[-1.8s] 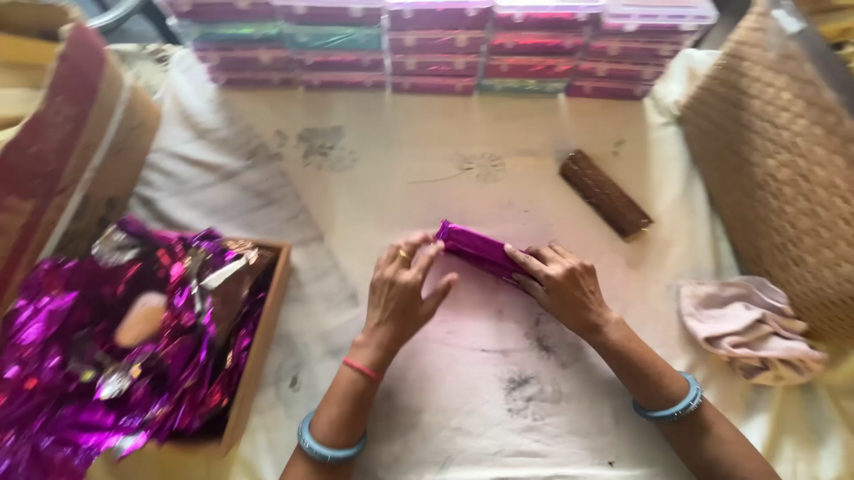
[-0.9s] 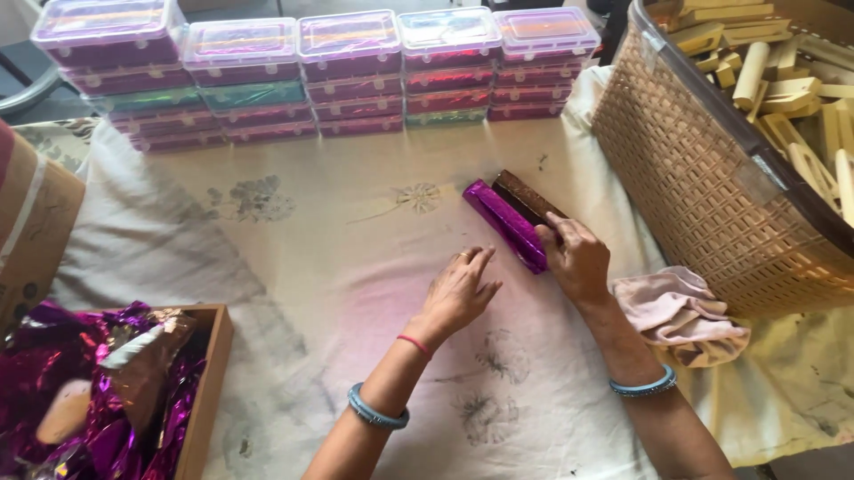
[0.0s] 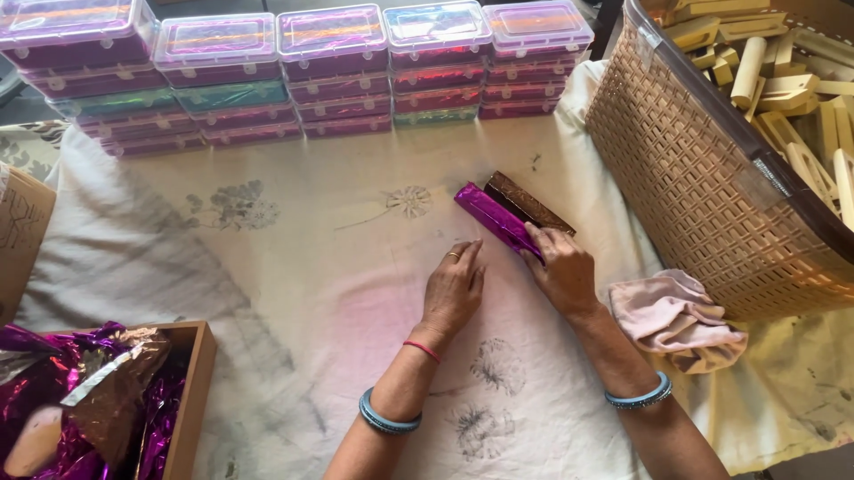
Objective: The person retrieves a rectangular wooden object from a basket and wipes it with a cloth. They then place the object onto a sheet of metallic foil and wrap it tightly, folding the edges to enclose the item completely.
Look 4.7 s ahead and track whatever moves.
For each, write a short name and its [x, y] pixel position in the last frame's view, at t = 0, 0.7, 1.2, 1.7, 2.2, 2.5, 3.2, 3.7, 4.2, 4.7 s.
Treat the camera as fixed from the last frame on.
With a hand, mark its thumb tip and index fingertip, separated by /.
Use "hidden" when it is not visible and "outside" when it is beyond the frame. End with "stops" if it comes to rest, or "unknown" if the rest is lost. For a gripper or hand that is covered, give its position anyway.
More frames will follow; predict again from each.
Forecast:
left hand: [482, 267]/[478, 239] [489, 278]/[489, 267] [471, 447]/[487, 402] outside [394, 303]/[390, 278] [403, 271]/[409, 261] [396, 287]/[399, 275] [406, 283]/[406, 270] [412, 283]/[413, 271] [405, 278]/[407, 268]
right hand: [523, 252]/[531, 222] [523, 252]/[524, 227] [478, 277]/[482, 253] [485, 295]/[482, 277] [696, 258]/[706, 246] outside outside outside outside [679, 210]/[683, 168]

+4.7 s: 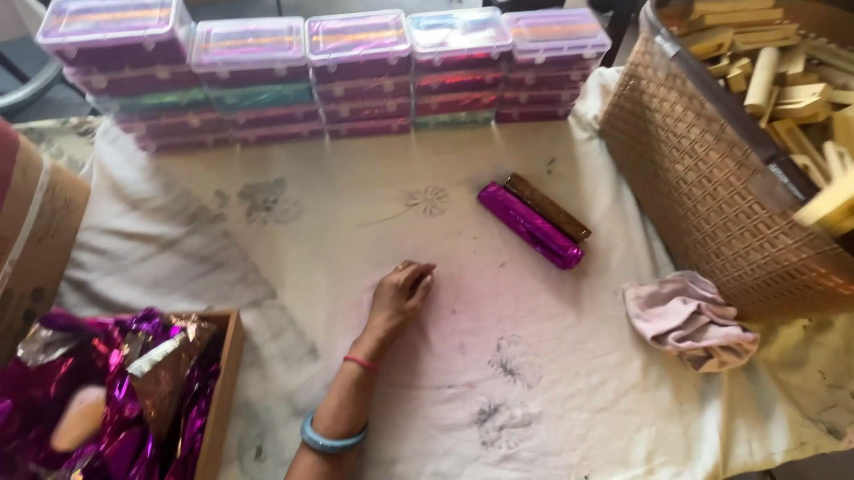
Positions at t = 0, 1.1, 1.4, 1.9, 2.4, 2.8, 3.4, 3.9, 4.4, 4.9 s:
pale pink cloth: [690, 320] [680, 333] [624, 309] [476, 276] [469, 273] [440, 269] [430, 269] [427, 280] stops
left hand: [429, 278]/[431, 268] [432, 325]/[400, 263] [421, 333]/[399, 315] [401, 315]/[390, 298] [402, 314]/[390, 297] [390, 292]/[385, 282] [395, 312]/[396, 294] [400, 305]/[391, 276] [401, 311]/[394, 283] [407, 306]/[398, 296]
right hand: [700, 219]/[704, 179] [643, 325]/[655, 300] [622, 311]/[626, 291] [427, 274]/[433, 274] [423, 283]/[438, 270] [444, 263]/[439, 252] [427, 266]/[433, 248] [425, 266]/[425, 251] [424, 260]/[422, 237] [431, 266]/[436, 245]

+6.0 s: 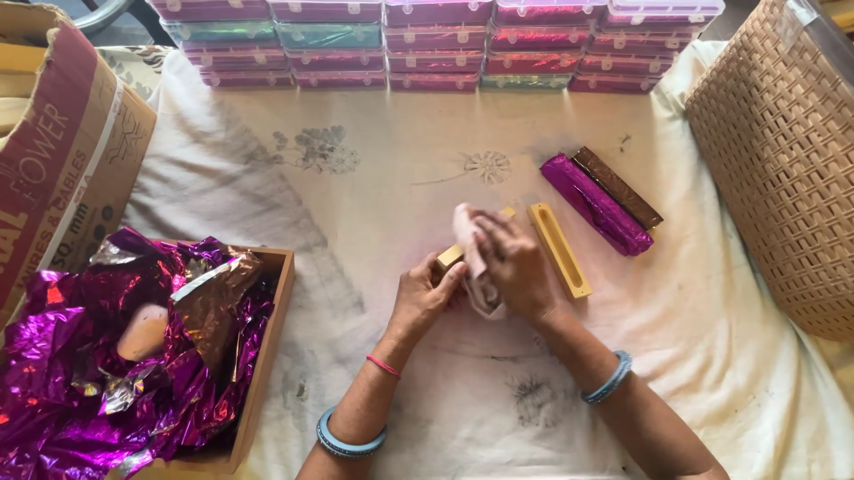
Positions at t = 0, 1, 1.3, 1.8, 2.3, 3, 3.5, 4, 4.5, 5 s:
pale pink cloth: [478, 261] [491, 274] [455, 277] [484, 293] [486, 276] [481, 280] [435, 267] [480, 276] [434, 266] [494, 272]
slotted rectangular wooden block: [474, 240] [471, 239] [472, 232] [470, 239] [467, 245] [466, 245] [466, 243] [467, 252] [455, 234] [477, 258]
left hand: [460, 261]/[460, 258] [433, 249]/[449, 263] [434, 251]/[448, 266] [444, 254]/[453, 251] [429, 250]/[449, 249] [434, 254]/[446, 251] [414, 251]/[435, 259] [441, 254]/[452, 268] [422, 250]/[445, 254] [455, 257]/[480, 273]
right hand: [477, 236]/[478, 218] [490, 243]/[492, 225] [456, 271]/[460, 258] [482, 247]/[490, 231] [499, 225]/[499, 209] [491, 235]/[498, 220] [427, 284]/[426, 248] [488, 225]/[484, 208] [442, 274]/[435, 260] [512, 217]/[509, 199]

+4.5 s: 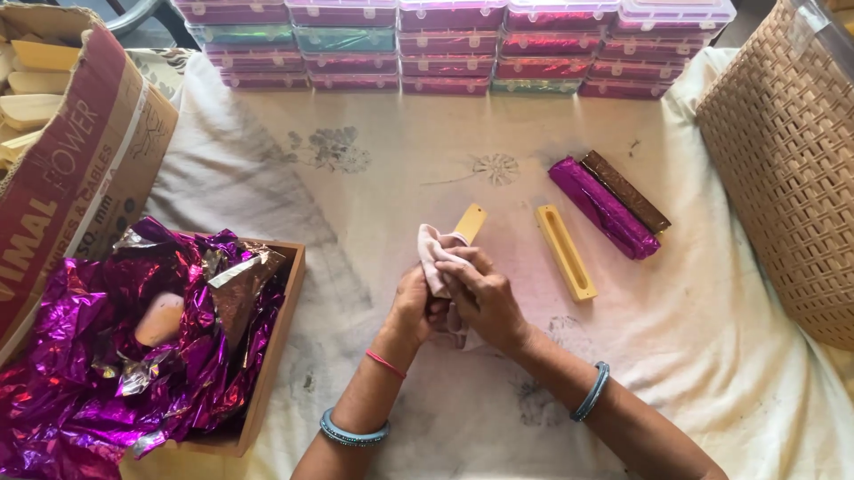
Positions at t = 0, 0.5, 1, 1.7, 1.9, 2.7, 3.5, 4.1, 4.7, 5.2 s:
pale pink cloth: [440, 267] [500, 274] [455, 266] [449, 266] [495, 266] [498, 283] [483, 284] [492, 291] [476, 310] [481, 315]
slotted rectangular wooden block: [462, 236] [483, 259] [441, 224] [460, 227] [478, 266] [470, 256] [461, 266] [449, 273] [445, 273] [453, 279]
left hand: [429, 251]/[451, 256] [461, 258]/[486, 274] [426, 245]/[467, 246] [410, 254]/[449, 236] [453, 269]/[480, 245] [446, 252]/[464, 266] [477, 263]/[482, 251] [443, 248]/[463, 262] [440, 251]/[459, 256] [455, 260]/[472, 260]
right hand: [448, 275]/[442, 260] [519, 219]/[515, 201] [454, 277]/[454, 252] [452, 277]/[451, 259] [497, 229]/[503, 214] [523, 227]/[518, 208] [482, 263]/[472, 255] [498, 241]/[494, 233] [460, 281]/[454, 267] [471, 261]/[470, 249]

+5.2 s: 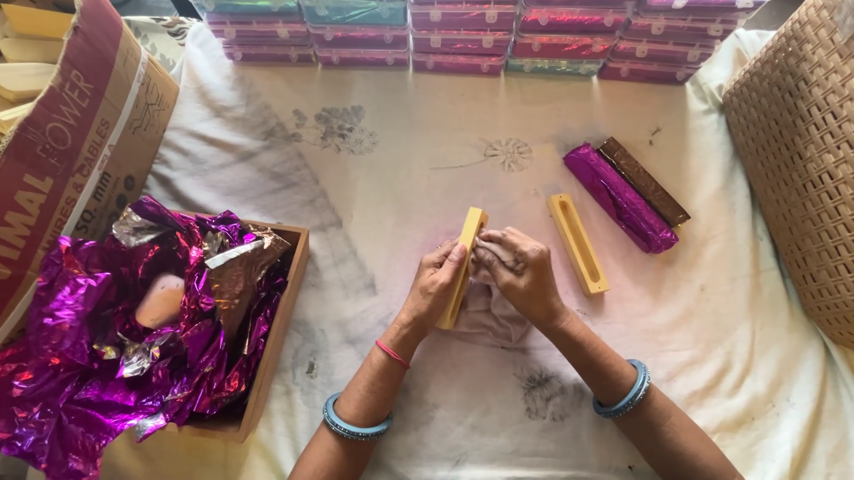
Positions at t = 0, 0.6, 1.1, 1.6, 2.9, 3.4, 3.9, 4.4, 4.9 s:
pale pink cloth: [488, 305] [468, 302] [498, 288] [515, 286] [476, 309] [534, 300] [526, 303] [544, 306] [543, 308]
slotted rectangular wooden block: [460, 268] [432, 244] [468, 279] [474, 272] [389, 241] [379, 250] stops
slotted rectangular wooden block: [578, 243] [578, 243] [578, 243] [578, 243] [578, 243] [499, 241] [482, 260] [502, 257] [504, 258]
left hand: [463, 249]/[480, 249] [417, 222]/[440, 231] [468, 250]/[490, 255] [468, 247]/[491, 260] [380, 217]/[388, 211] [466, 252]/[447, 212] [481, 271]/[466, 226] [488, 277]/[476, 248] [486, 282]/[474, 252]
right hand: [480, 250]/[480, 237] [471, 289]/[465, 276] [502, 226]/[504, 213] [538, 212]/[539, 200] [477, 286]/[480, 273] [504, 278]/[515, 233] [504, 267]/[502, 243] [535, 259]/[538, 248] [522, 259]/[532, 251]

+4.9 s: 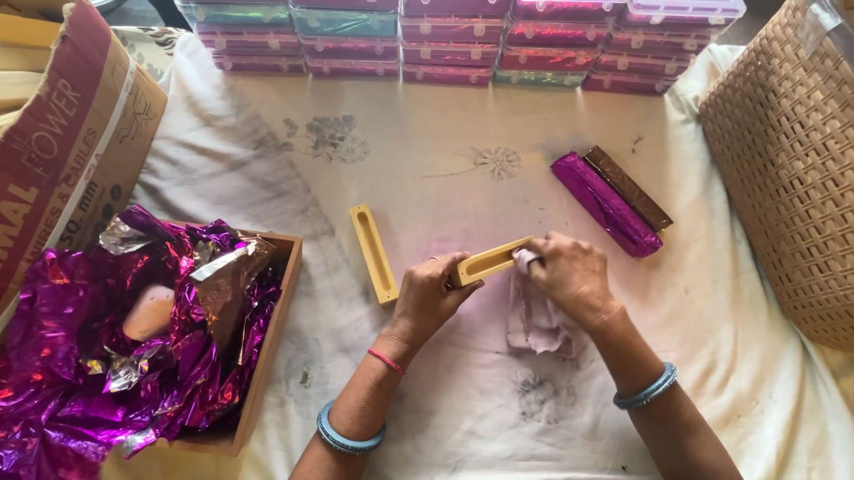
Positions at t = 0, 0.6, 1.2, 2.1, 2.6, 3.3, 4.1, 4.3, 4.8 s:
pale pink cloth: [535, 308] [538, 297] [534, 291] [525, 291] [520, 288] [519, 290] [494, 271] [522, 294] [514, 279]
slotted rectangular wooden block: [498, 259] [487, 245] [486, 249] [482, 245] [484, 240] [479, 245] [493, 253] [484, 257] [483, 252]
left hand: [479, 284]/[467, 255] [449, 248]/[464, 253] [468, 263]/[461, 273] [475, 265]/[464, 270] [460, 251]/[464, 285] [444, 246]/[455, 246] [483, 283]/[475, 270] [483, 285]/[483, 250] [473, 273]/[467, 230]
right hand: [514, 261]/[523, 253] [537, 242]/[541, 224] [521, 243]/[529, 223] [513, 240]/[512, 218] [519, 236]/[514, 207] [471, 302]/[455, 294] [479, 279]/[474, 267] [519, 237]/[512, 222] [517, 243]/[509, 232]

